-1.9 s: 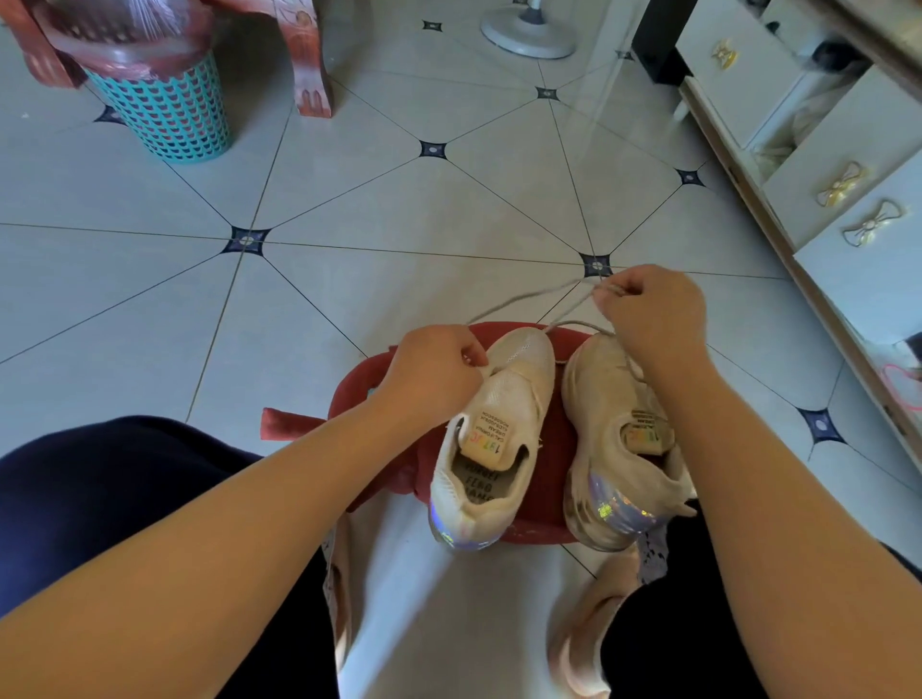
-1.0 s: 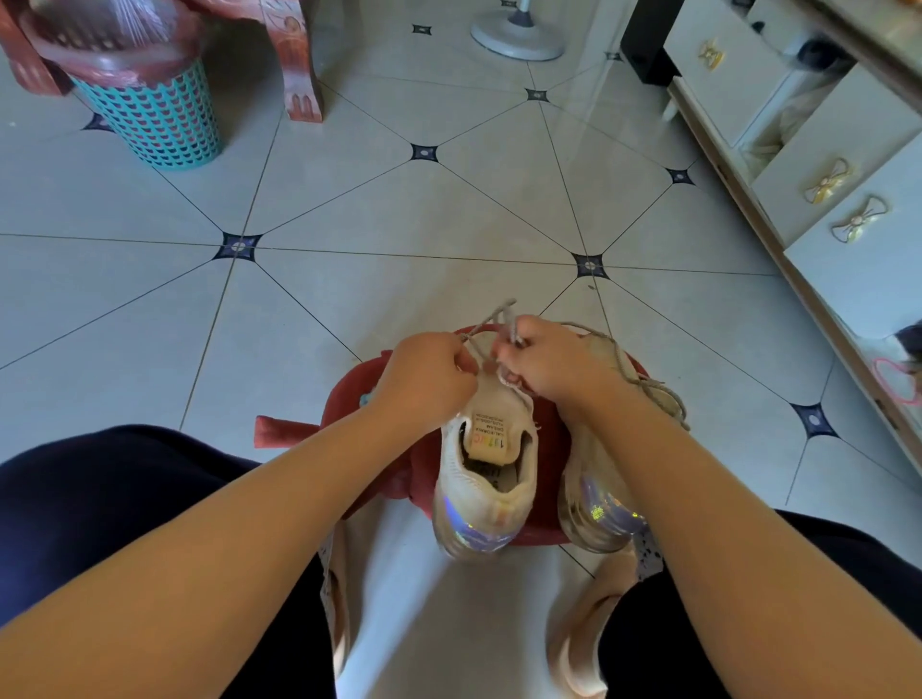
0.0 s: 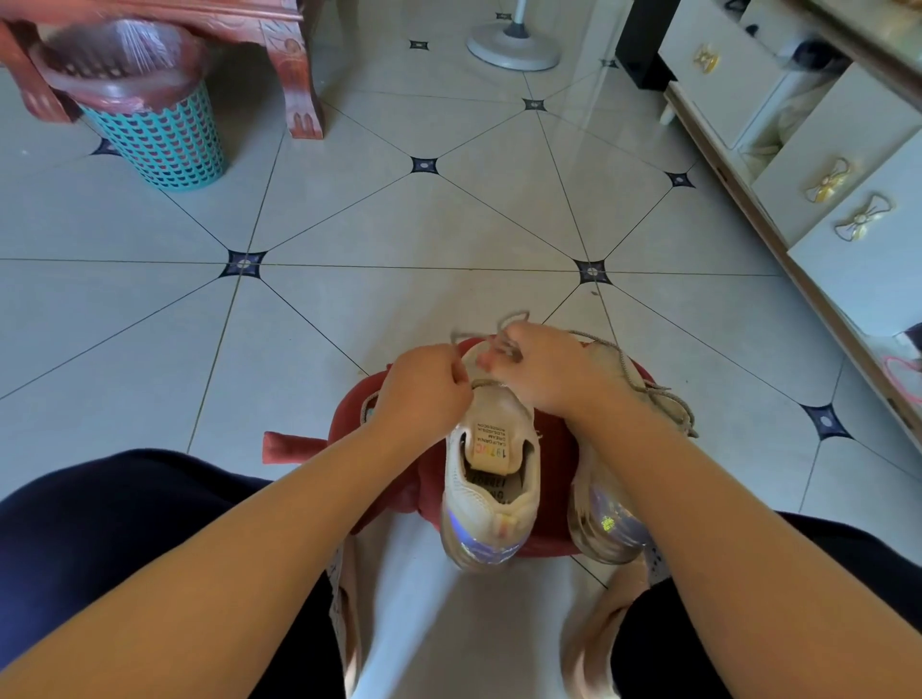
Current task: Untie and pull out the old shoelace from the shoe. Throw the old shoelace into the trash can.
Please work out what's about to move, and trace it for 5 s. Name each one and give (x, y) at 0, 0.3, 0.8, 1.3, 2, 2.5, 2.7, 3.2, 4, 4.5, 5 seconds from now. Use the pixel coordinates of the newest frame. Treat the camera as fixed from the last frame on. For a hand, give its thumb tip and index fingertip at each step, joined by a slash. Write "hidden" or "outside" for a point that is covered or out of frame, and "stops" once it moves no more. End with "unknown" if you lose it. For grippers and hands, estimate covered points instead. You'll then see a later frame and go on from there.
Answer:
gray shoelace: (507, 343) (557, 315) (530, 333) (599, 308) (624, 325) (617, 265) (608, 223) (606, 102) (461, 90) outside hidden
left hand: (455, 374)/(461, 380) (446, 372)/(457, 379) (455, 374)/(463, 382) (461, 366)/(469, 374) (535, 327)/(538, 324) (568, 310)/(540, 240) (625, 294)/(564, 124) (541, 50)/(576, 106) (419, 4)/outside outside unknown
right hand: (480, 352)/(494, 358) (547, 314)/(565, 333) (511, 332)/(512, 340) (596, 307)/(595, 336) (616, 336)/(637, 358) (619, 269)/(624, 278) (601, 227)/(597, 232) (585, 176)/(592, 158) (497, 144)/(496, 162) outside unknown

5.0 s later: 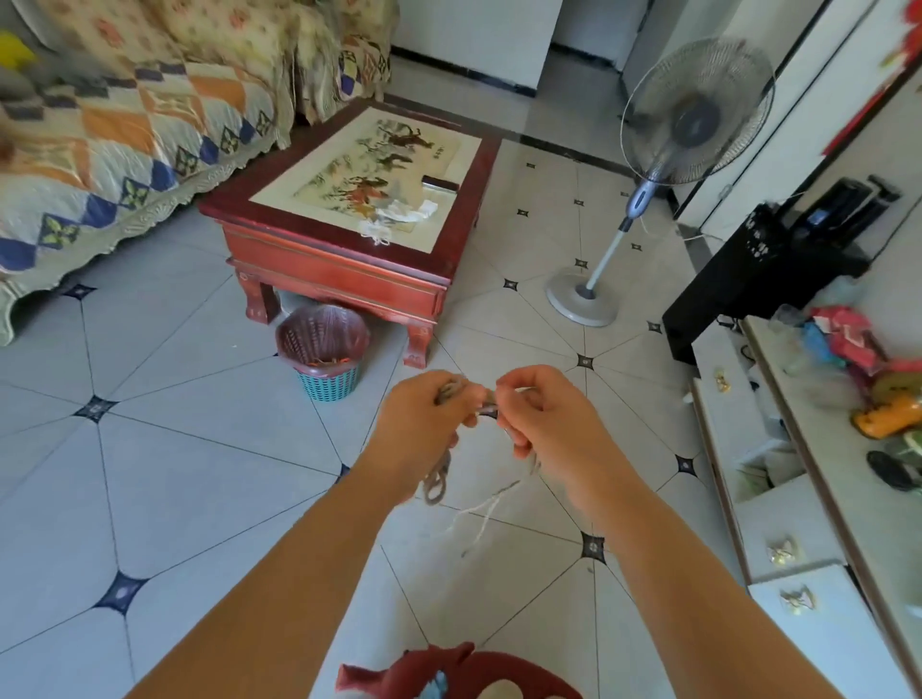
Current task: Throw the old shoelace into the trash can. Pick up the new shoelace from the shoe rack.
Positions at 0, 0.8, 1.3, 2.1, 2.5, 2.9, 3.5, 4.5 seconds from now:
gray shoelace: (461, 425) (342, 451) (65, 337) (215, 179) (260, 202) (290, 220) hidden hidden
left hand: (478, 381)/(486, 396) (365, 376)/(359, 376) (32, 275)/(64, 281) (243, 191)/(241, 173) (266, 193)/(271, 190) (302, 211)/(302, 214) (331, 188)/(338, 191) outside
right hand: (499, 389)/(492, 389) (356, 402)/(356, 408) (151, 317)/(125, 317) (234, 175)/(219, 161) (307, 182)/(298, 171) (334, 190)/(327, 183) (354, 203)/(349, 192) outside

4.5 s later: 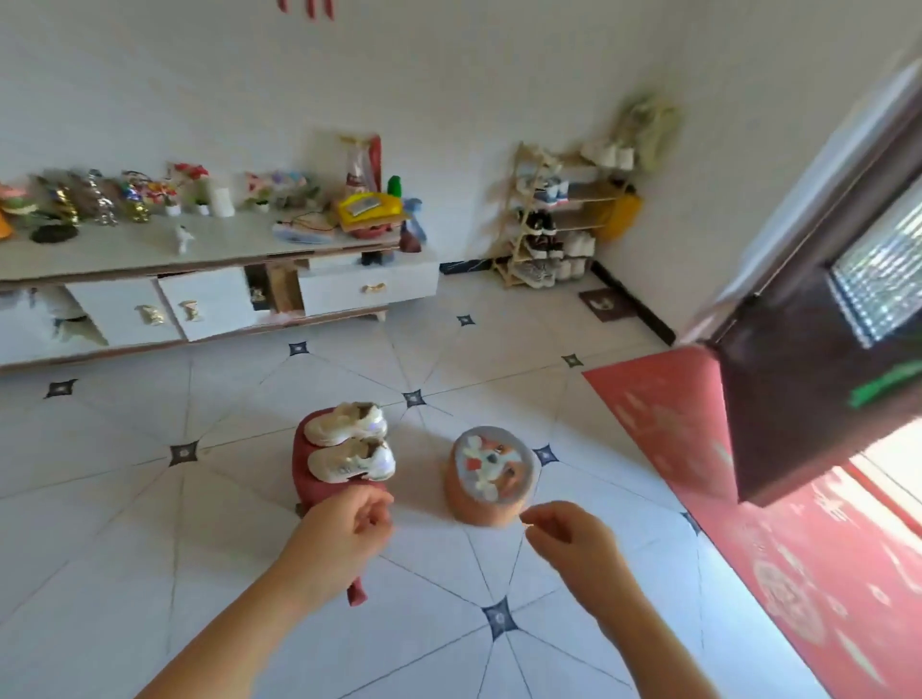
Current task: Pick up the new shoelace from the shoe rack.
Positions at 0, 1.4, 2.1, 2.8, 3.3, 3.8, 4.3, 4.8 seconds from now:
left hand: (386, 524)/(396, 505) (677, 273)/(669, 268) (617, 195)/(612, 193) (587, 151)/(583, 150) (564, 131)/(562, 131) (575, 128)/(575, 127) (584, 129)/(581, 129) (568, 136)/(564, 138)
right hand: (528, 538)/(519, 527) (739, 284)/(739, 276) (666, 204)/(664, 197) (615, 158)/(613, 154) (587, 140)/(585, 139) (598, 139)/(596, 135) stops

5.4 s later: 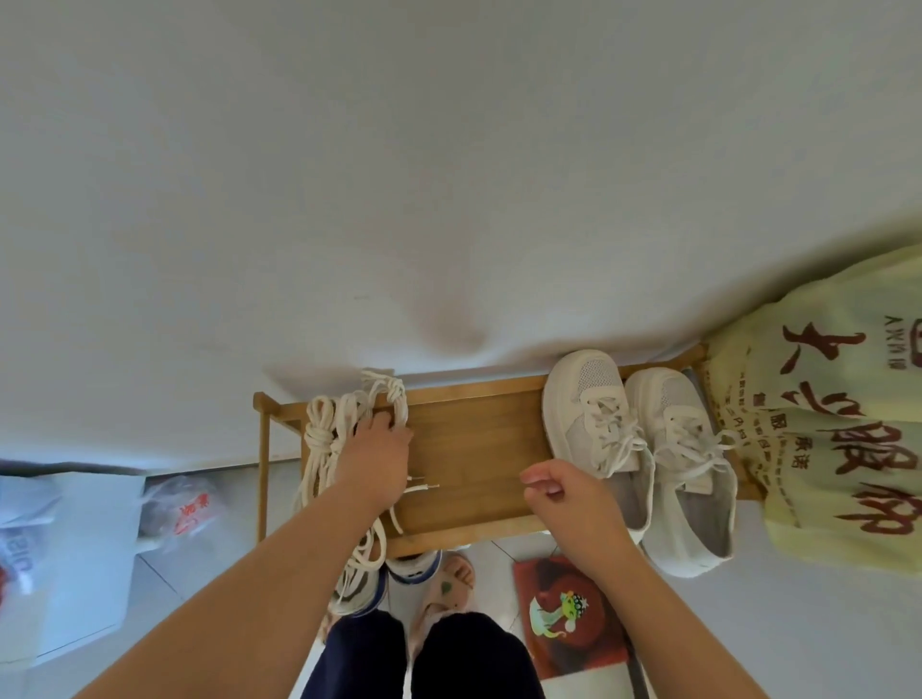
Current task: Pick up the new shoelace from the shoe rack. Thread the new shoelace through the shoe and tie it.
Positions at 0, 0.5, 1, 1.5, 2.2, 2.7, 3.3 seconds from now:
white shoelace bundle: (389, 411) (453, 431) (443, 424) (303, 538) hidden hidden hidden
left hand: (399, 445)/(408, 420) (444, 440)/(447, 447) (446, 486)/(438, 485) (286, 561)/(260, 553) unknown
right hand: (527, 489)/(514, 478) (491, 425)/(476, 428) (443, 449)/(426, 427) (287, 565)/(295, 526) unknown

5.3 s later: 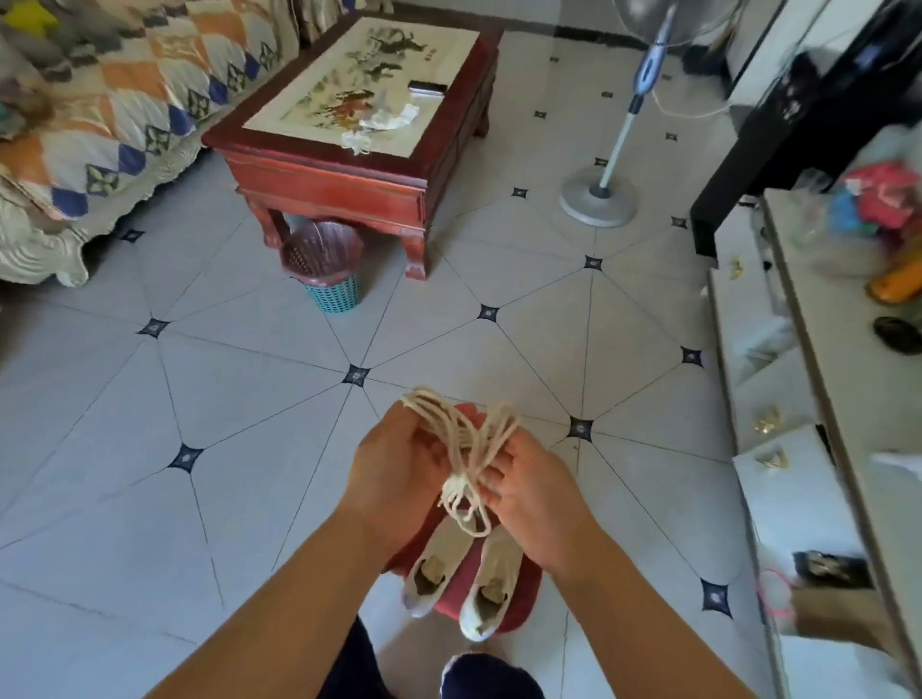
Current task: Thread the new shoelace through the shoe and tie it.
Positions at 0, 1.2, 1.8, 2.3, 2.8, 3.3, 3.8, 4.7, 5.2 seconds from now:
white shoelace bundle: (461, 454) (467, 457) (452, 505) (451, 510) (441, 501) (455, 509) (463, 519) (468, 538) (467, 535)
left hand: (438, 413)/(467, 420) (439, 454)/(444, 449) (432, 483)/(440, 492) (427, 493)/(434, 496) (452, 477)/(461, 475) (448, 475)/(457, 465) (458, 509)/(460, 477) (441, 499)/(447, 476) (464, 545)/(467, 545)
right hand: (493, 430)/(463, 433) (509, 472)/(504, 479) (521, 525)/(501, 524) (496, 528)/(483, 527) (466, 512)/(467, 510) (453, 512)/(445, 514) (469, 519)/(461, 517) (488, 531)/(482, 516) (478, 520)/(476, 514)

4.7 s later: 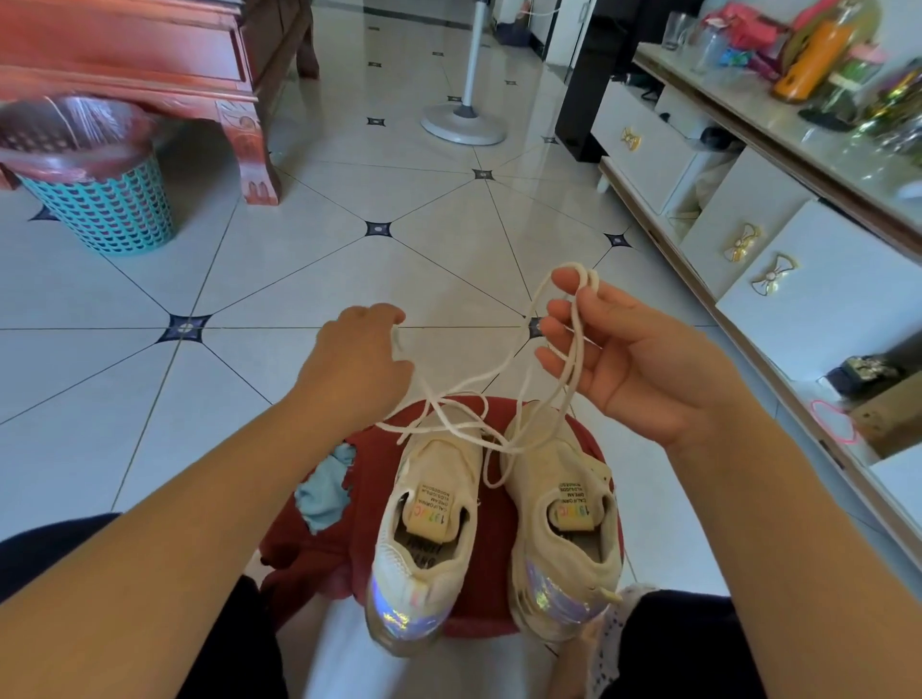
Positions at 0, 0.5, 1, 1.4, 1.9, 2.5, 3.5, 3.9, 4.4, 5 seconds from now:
white shoelace bundle: (504, 389) (510, 360) (474, 395) (510, 424) (553, 407) (481, 438) (473, 378) (529, 409) (541, 412) (542, 422)
left hand: (408, 353)/(405, 307) (510, 391)/(519, 386) (409, 322)/(432, 331) (353, 458)/(359, 460) (556, 437)/(555, 381) (473, 315)/(504, 367) (397, 359)/(382, 345) (534, 398)/(540, 371) (544, 410)/(548, 409) (544, 418)/(542, 422)
right hand: (576, 295)/(544, 275) (532, 304)/(517, 300) (582, 290)/(555, 298) (619, 299)/(587, 316) (545, 306)/(519, 310) (448, 417)/(433, 444) (581, 371)/(567, 393) (540, 409)/(518, 408) (536, 400)/(542, 425) (546, 429)/(546, 428)

